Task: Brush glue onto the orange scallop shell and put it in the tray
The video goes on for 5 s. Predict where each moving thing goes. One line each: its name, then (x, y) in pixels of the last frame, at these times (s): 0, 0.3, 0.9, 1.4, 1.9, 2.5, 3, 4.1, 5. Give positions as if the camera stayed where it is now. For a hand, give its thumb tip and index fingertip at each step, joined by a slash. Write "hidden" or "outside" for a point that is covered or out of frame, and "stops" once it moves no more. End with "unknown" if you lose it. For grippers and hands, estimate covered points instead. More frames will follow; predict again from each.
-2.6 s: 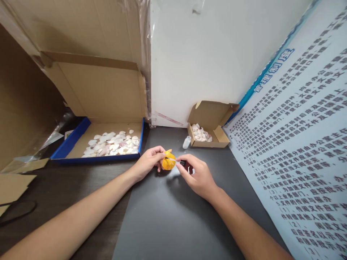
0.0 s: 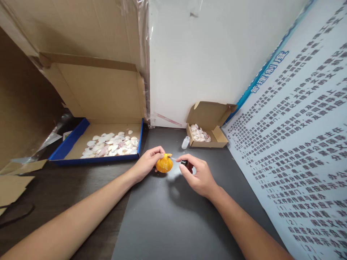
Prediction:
small glue brush with black cap: (180, 162) (182, 163) (181, 170) (178, 165) (177, 163) (177, 172) (177, 170) (183, 170) (179, 161)
right hand: (182, 166)/(176, 163) (182, 166)/(178, 166) (181, 170)/(177, 172) (180, 170)/(175, 167) (178, 171)/(173, 166) (177, 176)/(174, 177) (177, 174)/(173, 174) (181, 169)/(178, 172) (179, 165)/(176, 163)

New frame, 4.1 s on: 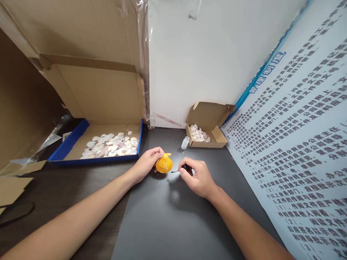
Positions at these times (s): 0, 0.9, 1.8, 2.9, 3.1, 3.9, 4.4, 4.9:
small glue brush with black cap: (182, 170) (179, 161) (177, 162) (177, 170) (177, 164) (176, 169) (177, 164) (178, 162)
right hand: (180, 170)/(178, 172) (179, 165)/(175, 164) (177, 167)/(174, 165) (175, 172)/(173, 173) (176, 168)/(173, 165) (176, 170)/(173, 171) (176, 167)/(173, 165) (178, 165)/(175, 164)

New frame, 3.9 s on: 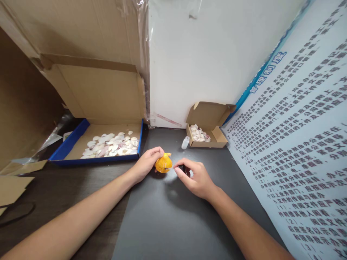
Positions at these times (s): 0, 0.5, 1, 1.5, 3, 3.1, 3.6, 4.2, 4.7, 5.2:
small glue brush with black cap: (177, 168) (177, 163) (178, 162) (178, 160) (181, 167) (180, 163) (181, 167) (181, 166) (181, 168) (178, 169)
right hand: (176, 170)/(173, 171) (177, 167)/(173, 164) (178, 165)/(175, 164) (178, 165)/(174, 159) (180, 166)/(178, 170) (180, 164)/(177, 166) (179, 166)/(178, 170) (176, 167)/(175, 169) (178, 168)/(177, 172) (178, 169)/(174, 173)

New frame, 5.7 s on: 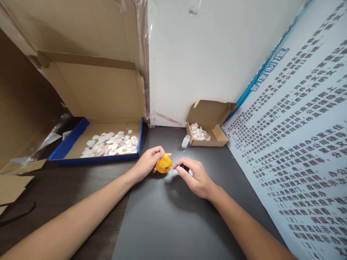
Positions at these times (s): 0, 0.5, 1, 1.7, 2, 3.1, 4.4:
right hand: (177, 168)/(173, 171) (179, 164)/(173, 166) (179, 163)/(175, 166) (177, 165)/(178, 158) (174, 172)/(178, 171) (176, 171)/(178, 167) (175, 171)/(177, 167)

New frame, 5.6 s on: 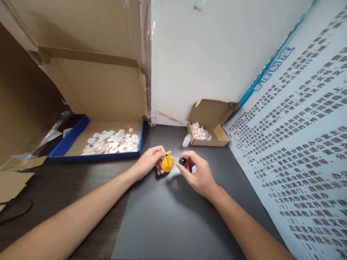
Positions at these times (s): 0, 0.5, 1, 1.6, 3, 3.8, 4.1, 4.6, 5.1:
small glue brush with black cap: (179, 160) (178, 168) (178, 168) (178, 164) (182, 156) stops
right hand: (179, 166)/(179, 161) (176, 171)/(177, 167) (176, 171)/(181, 167) (176, 169)/(179, 164) (180, 161)/(183, 157) (184, 159)/(181, 159) stops

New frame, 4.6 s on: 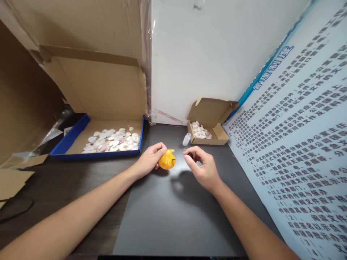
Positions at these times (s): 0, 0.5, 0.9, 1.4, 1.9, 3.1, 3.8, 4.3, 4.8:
small glue brush with black cap: (184, 157) (184, 155) (186, 160) (182, 154) (182, 167) (181, 157) (179, 160) (177, 168) (178, 161)
right hand: (186, 157)/(183, 158) (185, 157)/(184, 156) (185, 157)/(185, 160) (183, 158)/(181, 156) (179, 167)/(179, 169) (181, 161)/(183, 156) (179, 165)/(181, 161) (176, 170)/(179, 167) (177, 166)/(180, 162)

